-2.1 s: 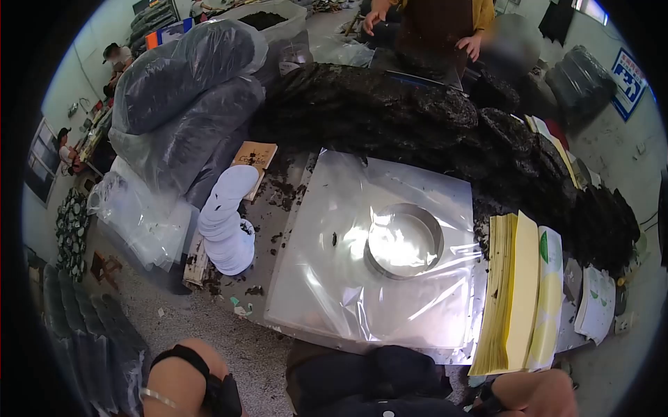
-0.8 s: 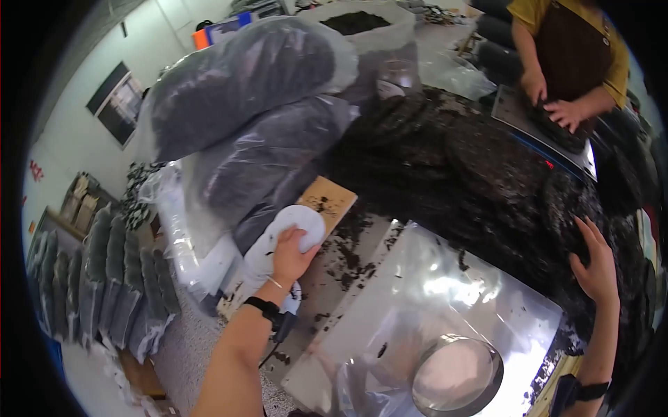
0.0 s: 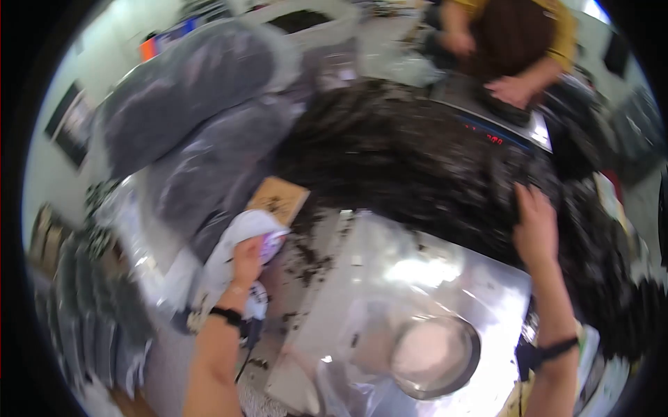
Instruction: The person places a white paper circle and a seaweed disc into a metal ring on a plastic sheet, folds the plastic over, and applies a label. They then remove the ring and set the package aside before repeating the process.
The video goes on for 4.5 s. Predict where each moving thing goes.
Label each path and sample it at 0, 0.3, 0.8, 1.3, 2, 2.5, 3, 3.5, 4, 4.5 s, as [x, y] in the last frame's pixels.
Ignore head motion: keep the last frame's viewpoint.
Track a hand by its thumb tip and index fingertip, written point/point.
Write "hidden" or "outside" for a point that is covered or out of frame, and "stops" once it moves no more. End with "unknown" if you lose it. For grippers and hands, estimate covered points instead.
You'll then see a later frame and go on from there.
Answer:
white paper circle: [261, 234] [233, 250] [430, 392] hidden hidden hidden hidden hidden hidden hidden
dark seaweed disc: [514, 188] [544, 181] [492, 360] [436, 358] [449, 365] [456, 362] hidden hidden hidden hidden
dark seaweed disc: hidden hidden [526, 190] [526, 190] [526, 190] [534, 207] [443, 367] [442, 362] stops
left hand: [258, 241]/[259, 244] [229, 262]/[235, 251] [418, 390]/[424, 371] [419, 387]/[447, 330] [450, 362]/[465, 321] [427, 334]/[438, 298] [447, 378]/[471, 351] [454, 385]/[481, 357] [443, 378]/[464, 351] [438, 394]/[467, 363]
right hand: [528, 223]/[524, 186] [553, 241]/[550, 202] [491, 405]/[493, 388] [431, 388]/[453, 340] [478, 356]/[487, 339] [555, 240]/[553, 216] [438, 410]/[434, 393] [444, 413]/[454, 393] [427, 406]/[436, 400] outside/[500, 415]

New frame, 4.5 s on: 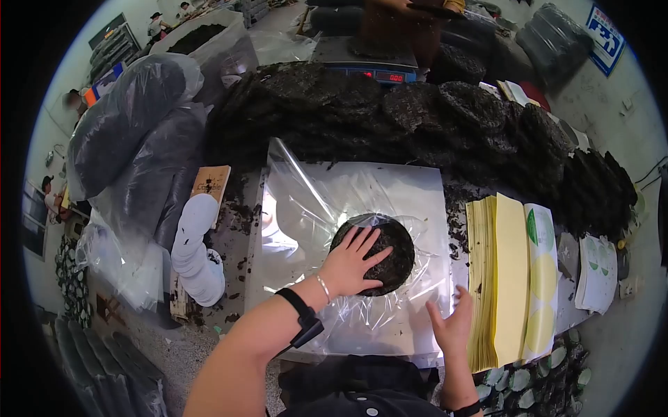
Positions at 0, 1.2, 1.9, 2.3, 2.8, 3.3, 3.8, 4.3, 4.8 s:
clear plastic sheet: [367, 255] [372, 238] [378, 255] [375, 258] [372, 257] [378, 262] stops
round green and white label: [539, 226] [539, 226] [539, 226] [539, 226] [539, 226] [542, 226] [543, 250] [370, 242] [366, 255]
left hand: [381, 283]/[391, 244] [380, 256]/[371, 248] [372, 254]/[381, 237] [370, 266]/[381, 233] [386, 268]/[398, 247] [388, 269]/[396, 246] [385, 265]/[399, 245] [382, 265]/[383, 247] [340, 278]/[336, 270]
right hand: [435, 301]/[456, 288] [406, 268]/[428, 252] [385, 245]/[386, 232] [379, 252]/[381, 216] [434, 261]/[433, 245] [531, 233]/[533, 228] [540, 274]/[542, 254] [377, 262]/[382, 231] [346, 266]/[341, 236]

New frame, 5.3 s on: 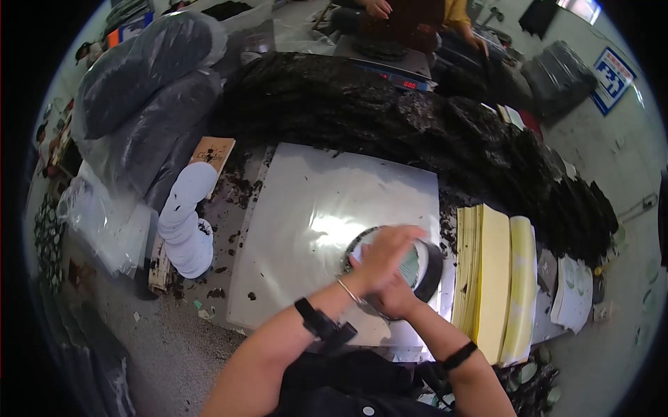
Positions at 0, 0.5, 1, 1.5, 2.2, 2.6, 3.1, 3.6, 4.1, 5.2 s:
metal ring mold: [397, 271] [436, 365] [450, 388] [495, 348] [362, 243] [361, 237] stops
clear plastic sheet: hidden hidden [370, 263] [372, 258] [367, 217] [350, 247] [352, 242] stops
white paper circle: hidden [197, 180] [197, 180] [197, 180] [197, 180] [197, 180] [197, 180] [201, 180] [356, 229] hidden
dark seaweed disc: hidden hidden hidden hidden hidden [408, 96] [408, 96] [404, 93] [400, 174] [363, 223]
left hand: [404, 248]/[419, 240] [373, 268]/[350, 241] [441, 324]/[431, 316] [420, 310]/[419, 308] [428, 227]/[426, 226] [360, 300]/[364, 289] [209, 192]/[207, 195] [198, 190]/[191, 189] [354, 257]/[354, 249] [376, 224]/[384, 195]
right hand: [365, 290]/[355, 262] [424, 284]/[415, 284] [423, 369]/[401, 379] [516, 336]/[472, 329] [341, 298]/[336, 277] [381, 327]/[376, 312] [478, 214]/[473, 210] [409, 114]/[408, 91] [419, 224]/[412, 188] [398, 180]/[395, 171]

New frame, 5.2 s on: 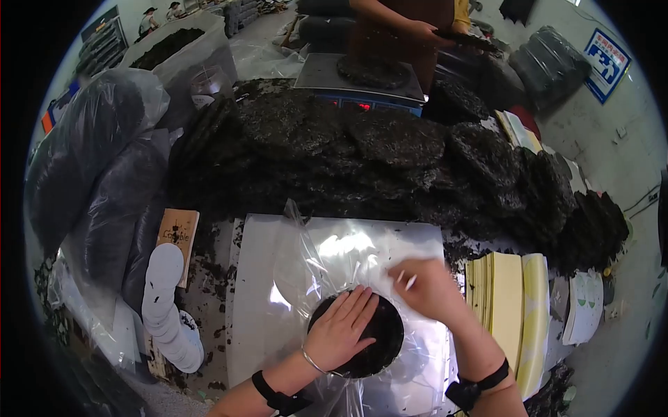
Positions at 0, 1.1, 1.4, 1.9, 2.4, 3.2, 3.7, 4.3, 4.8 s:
clear plastic sheet: [350, 318] [350, 318] [350, 318] [350, 318] [350, 318] [353, 305] [355, 305] [345, 313] [334, 324]
dark seaweed disc: [397, 138] [357, 339] [356, 335] [356, 333] [358, 328] [352, 340] stops
left hand: [372, 334]/[379, 301] [378, 354]/[392, 322] [376, 353]/[383, 316] [381, 360]/[380, 322] [382, 355]/[385, 314] [355, 375]/[355, 356] [369, 321]/[358, 318] [348, 393]/[346, 367] [307, 359]/[285, 329]
right hand: [395, 285]/[391, 274] [371, 384]/[358, 369] [382, 359]/[383, 343] [387, 357]/[384, 345] outside [351, 371]/[355, 360] [408, 335]/[410, 314] [345, 344]/[339, 319] [330, 359]/[320, 338]

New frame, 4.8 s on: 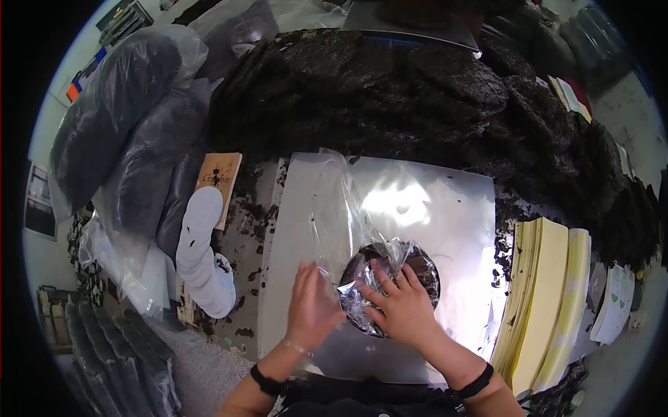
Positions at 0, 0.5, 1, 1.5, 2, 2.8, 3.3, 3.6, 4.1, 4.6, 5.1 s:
clear plastic sheet: [376, 271] [394, 286] [391, 289] [388, 293] [387, 291] [383, 287] stops
round green and white label: hidden hidden hidden hidden hidden hidden [566, 370] [566, 370] [569, 369] [418, 298] [383, 293]
yellow-backed label sheet: [546, 302] [546, 302] [546, 302] [546, 302] [546, 302] [546, 302] [557, 319] stops
left hand: [344, 305]/[323, 270] [388, 297]/[394, 263] [383, 298]/[397, 274] [398, 307]/[401, 284] [404, 306]/[403, 271] [398, 303]/[412, 275] [397, 302]/[411, 274] [397, 305]/[413, 278] [395, 303]/[415, 277] [404, 318]/[417, 283] [386, 324]/[396, 299]
right hand: [368, 308]/[360, 284] [374, 315]/[371, 290] [385, 307]/[387, 287] [427, 258]/[429, 246] [414, 260]/[411, 241] outside [535, 390]/[536, 383] [533, 375]/[542, 366] [572, 385]/[569, 385] [424, 341]/[438, 305] [380, 286]/[388, 247]

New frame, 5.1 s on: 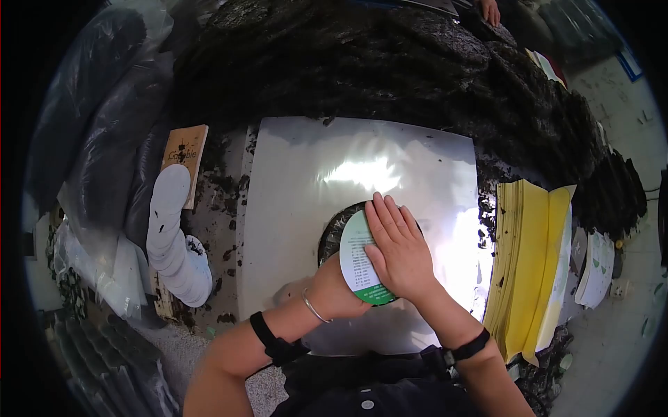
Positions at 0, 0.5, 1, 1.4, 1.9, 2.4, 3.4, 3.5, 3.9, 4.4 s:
metal ring mold: [369, 251] [369, 251] [408, 306] [473, 341] [490, 407] [498, 390] [379, 251] stops
clear plastic sheet: [365, 250] [365, 250] [365, 250] [400, 255] hidden hidden hidden hidden hidden hidden
clear plastic sheet: hidden hidden hidden hidden [404, 286] [400, 266] [373, 238] [361, 247] [360, 233] [360, 233]
dark seaweed disc: [367, 251] [367, 251] [367, 251] [400, 258] hidden hidden hidden hidden hidden hidden
round green and white label: [374, 256] [361, 265] [377, 298] [405, 278] hidden hidden hidden hidden hidden hidden
left hand: [378, 292]/[385, 263] [318, 248]/[319, 236] [393, 287]/[425, 258] [378, 284]/[351, 256] [469, 328]/[461, 321] [454, 324]/[453, 321] [446, 328]/[446, 316] [436, 338]/[440, 314] [287, 349]/[265, 327] [189, 200]/[189, 199]
right hand: [368, 250]/[373, 206] [331, 275]/[330, 228] [365, 310]/[345, 283] [442, 291]/[443, 262] [500, 389]/[473, 415] [524, 383]/[511, 366] [362, 394]/[355, 384] [385, 398]/[378, 392] [428, 342]/[431, 324] [467, 312]/[468, 304]

